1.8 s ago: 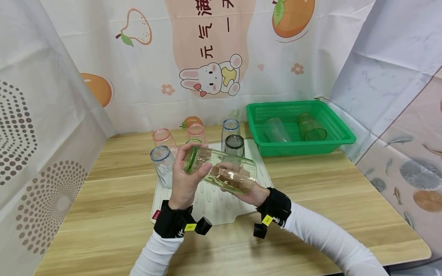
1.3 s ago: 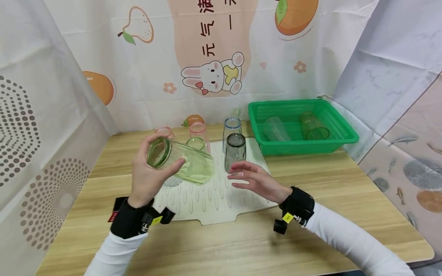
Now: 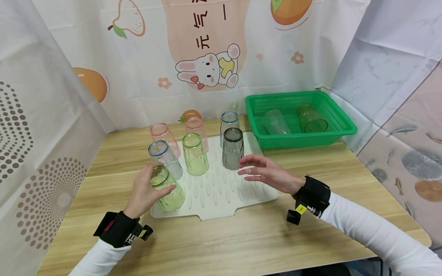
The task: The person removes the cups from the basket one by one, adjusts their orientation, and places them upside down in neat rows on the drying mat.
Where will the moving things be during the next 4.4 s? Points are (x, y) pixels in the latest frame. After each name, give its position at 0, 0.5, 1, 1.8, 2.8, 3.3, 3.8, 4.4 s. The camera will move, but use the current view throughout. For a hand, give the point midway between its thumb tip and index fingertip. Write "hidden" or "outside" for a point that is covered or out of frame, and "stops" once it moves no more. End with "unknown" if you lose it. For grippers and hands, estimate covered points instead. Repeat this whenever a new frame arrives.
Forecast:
amber glass cup: (313, 120) (313, 120) (313, 120) (313, 120) (313, 120) (306, 114) (298, 107) (277, 92)
left hand: (170, 177) (171, 173) (182, 178) (186, 186) (186, 187) (185, 186) (184, 186) (187, 182)
right hand: (248, 168) (251, 166) (269, 135) unknown

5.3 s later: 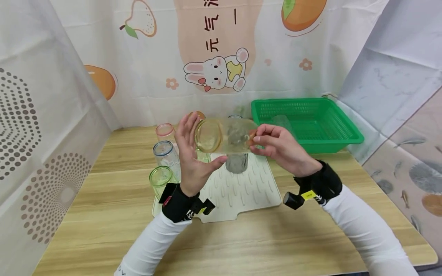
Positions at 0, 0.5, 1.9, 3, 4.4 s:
amber glass cup: (227, 136) (215, 147) (207, 175) (205, 180) (204, 182)
left hand: (207, 135) (219, 139) (211, 164) stops
right hand: (260, 139) (246, 150) (295, 135) (297, 137) (288, 90)

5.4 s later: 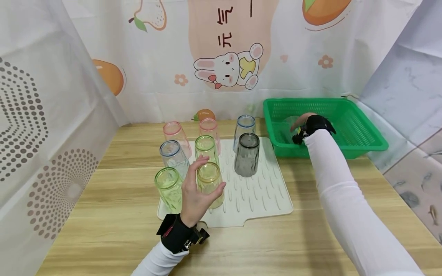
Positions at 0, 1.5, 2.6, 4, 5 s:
clear glass cup: (294, 129) (305, 119) (283, 138) (228, 157) (252, 163)
left hand: (219, 173) (216, 177) (251, 152) (229, 159) (257, 172)
right hand: (300, 126) (308, 111) (289, 134) (277, 128) (247, 148)

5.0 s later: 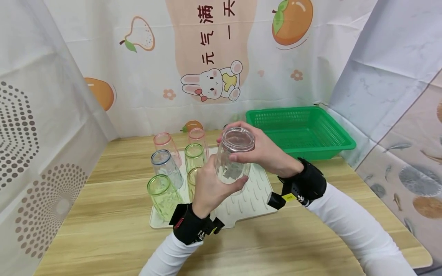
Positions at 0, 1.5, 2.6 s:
clear glass cup: (233, 155) (243, 179) (241, 184)
left hand: (240, 168) (165, 158) (171, 164)
right hand: (229, 144) (242, 165) (240, 173)

